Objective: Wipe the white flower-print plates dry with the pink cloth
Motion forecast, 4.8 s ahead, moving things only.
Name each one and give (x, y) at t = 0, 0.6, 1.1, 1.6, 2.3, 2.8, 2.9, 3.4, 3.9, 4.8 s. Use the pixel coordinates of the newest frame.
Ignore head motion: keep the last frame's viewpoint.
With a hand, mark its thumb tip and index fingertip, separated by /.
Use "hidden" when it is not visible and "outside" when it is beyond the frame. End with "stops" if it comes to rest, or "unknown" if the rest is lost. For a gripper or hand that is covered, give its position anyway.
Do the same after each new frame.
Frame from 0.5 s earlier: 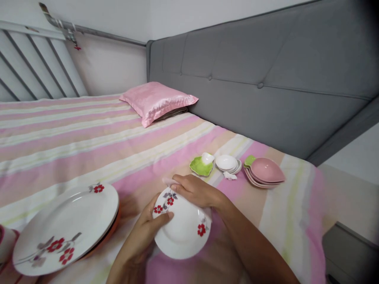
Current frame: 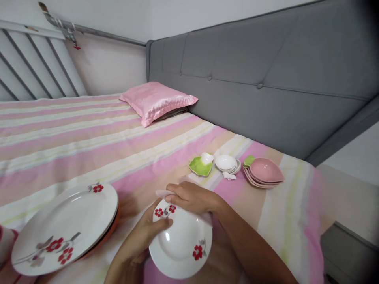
small white flower-print plate: (181, 237) (173, 180) (161, 181) (164, 184) (183, 214) (188, 244) (186, 241) (175, 182) (160, 179) (172, 189)
thin pale pink cloth: (164, 194) (194, 197) (186, 195) (190, 200) (177, 177) (170, 196) (170, 201) (195, 198) (185, 193) (181, 167)
left hand: (175, 218)/(174, 194) (168, 191)/(168, 186) (164, 190)/(154, 180) (165, 191)/(159, 182) (177, 216)/(179, 207) (175, 233)/(185, 211) (177, 220)/(182, 206) (181, 194)/(179, 186) (171, 191)/(163, 180) (174, 204)/(176, 196)
right hand: (166, 199)/(172, 202) (189, 159)/(187, 165) (181, 167)/(178, 166) (181, 166)/(181, 169) (174, 181)/(182, 187) (166, 213)/(176, 212) (168, 205)/(177, 206) (189, 159)/(189, 166) (178, 169)/(179, 168) (183, 167)/(186, 171)

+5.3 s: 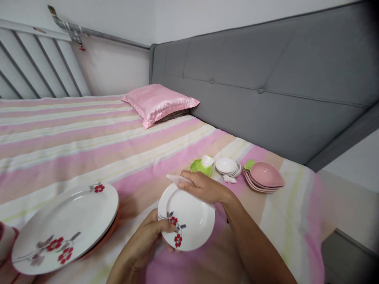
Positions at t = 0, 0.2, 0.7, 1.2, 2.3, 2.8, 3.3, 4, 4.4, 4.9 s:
small white flower-print plate: (186, 216) (186, 214) (174, 190) (148, 199) (169, 219) (171, 220) (163, 213) (159, 213) (161, 201) (173, 222)
thin pale pink cloth: (179, 181) (178, 179) (178, 171) (149, 214) (152, 201) (149, 203) (194, 209) (188, 234) (159, 230) (178, 201)
left hand: (177, 228)/(184, 224) (176, 223)/(179, 219) (157, 188)/(166, 183) (140, 193)/(153, 204) (150, 197)/(161, 192) (153, 198)/(161, 193) (139, 199)/(155, 191) (137, 201)/(160, 183) (146, 203)/(158, 216) (154, 204)/(173, 193)
right hand: (181, 184)/(186, 188) (179, 183)/(186, 187) (177, 171)/(178, 176) (146, 227)/(152, 215) (159, 208)/(151, 211) (162, 200)/(153, 207) (184, 188)/(173, 189) (180, 242)/(172, 239) (159, 242)/(151, 241) (175, 192)/(161, 191)

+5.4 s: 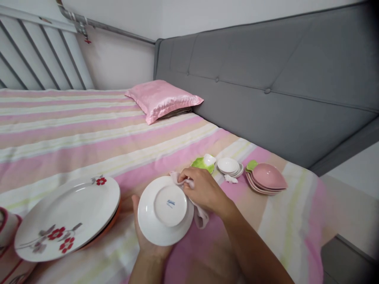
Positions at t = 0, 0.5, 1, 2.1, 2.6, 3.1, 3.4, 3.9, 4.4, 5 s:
small white flower-print plate: (165, 211) (157, 208) (163, 198) (165, 210) (158, 209) (158, 209) (164, 211) (160, 209) (166, 211) (161, 206)
thin pale pink cloth: (195, 205) (189, 213) (161, 224) (198, 207) (194, 220) (174, 212) (176, 197) (184, 209) (178, 195) (166, 216)
left hand: (140, 195)/(161, 185) (133, 198)/(159, 177) (145, 198)/(157, 203) (137, 198)/(158, 178) (130, 198)/(160, 177) (135, 197)/(163, 179) (141, 198)/(162, 182) (136, 196)/(164, 177) (145, 197)/(166, 183) (139, 196)/(163, 179)
right hand: (189, 184)/(179, 184) (188, 218)/(177, 226) (165, 228)/(150, 233) (190, 188)/(181, 189) (187, 221)/(179, 227) (166, 218)/(157, 220) (170, 196)/(161, 195) (180, 213)/(171, 216) (172, 195)/(165, 195) (161, 225)/(154, 227)

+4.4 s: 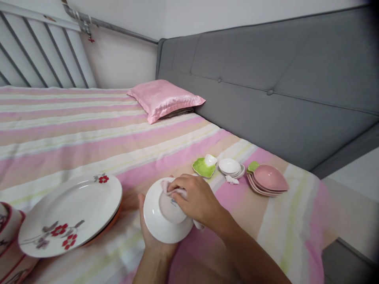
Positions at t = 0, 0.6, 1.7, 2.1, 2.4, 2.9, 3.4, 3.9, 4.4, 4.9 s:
small white flower-print plate: (168, 210) (163, 205) (164, 208) (160, 207) (163, 205) (175, 217) (165, 209) (159, 207) (171, 216) (176, 214)
thin pale pink cloth: (180, 194) (168, 215) (200, 209) (194, 220) (175, 227) (187, 211) (202, 209) (184, 225) (180, 220) (198, 203)
left hand: (147, 195)/(168, 182) (141, 194)/(165, 178) (137, 196)/(161, 176) (135, 197)/(160, 177) (141, 195)/(165, 183) (159, 200)/(176, 188) (138, 197)/(161, 176) (132, 198)/(160, 177) (153, 197)/(171, 188) (151, 200)/(176, 185)
right hand: (174, 194)/(167, 194) (163, 223)/(156, 226) (188, 189)/(183, 190) (187, 224)/(182, 227) (170, 237)/(163, 240) (174, 191)/(170, 189) (191, 189)/(186, 190) (180, 232)/(174, 236) (166, 213)/(161, 216) (186, 180)/(183, 179)

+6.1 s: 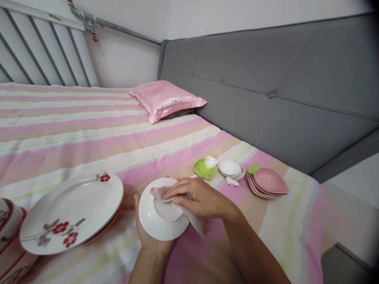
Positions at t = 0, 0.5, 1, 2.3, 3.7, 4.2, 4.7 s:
small white flower-print plate: (163, 209) (163, 209) (161, 208) (179, 185) (160, 203) (159, 200) (169, 198)
thin pale pink cloth: (185, 207) (167, 199) (172, 212) (199, 212) (199, 177) (163, 221) (144, 206)
left hand: (142, 195)/(157, 185) (139, 196)/(163, 178) (138, 196)/(165, 178) (148, 190)/(159, 179) (136, 197)/(148, 185) (136, 196)/(163, 183) (141, 201)/(149, 190)
right hand: (174, 201)/(161, 201) (174, 213)/(157, 195) (181, 221)/(162, 218) (191, 166)/(184, 164) (199, 161)/(196, 166) (166, 219)/(154, 211) (143, 221)/(143, 195)

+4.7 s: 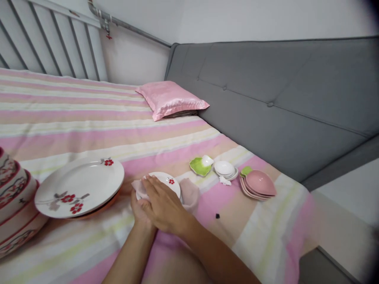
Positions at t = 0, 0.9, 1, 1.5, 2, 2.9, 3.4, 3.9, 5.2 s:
small white flower-print plate: (164, 188) (162, 207) (160, 219) outside outside outside outside outside outside
thin pale pink cloth: (141, 189) (166, 212) (162, 223) outside outside outside outside outside outside
left hand: (138, 187)/(146, 178) (141, 198)/(156, 187) (138, 209)/(154, 198) outside/(124, 281) outside outside outside outside outside
right hand: (139, 202)/(141, 180) (173, 229)/(163, 216) (173, 240)/(163, 226) outside outside outside outside outside/(180, 261) (180, 260)/(189, 277)

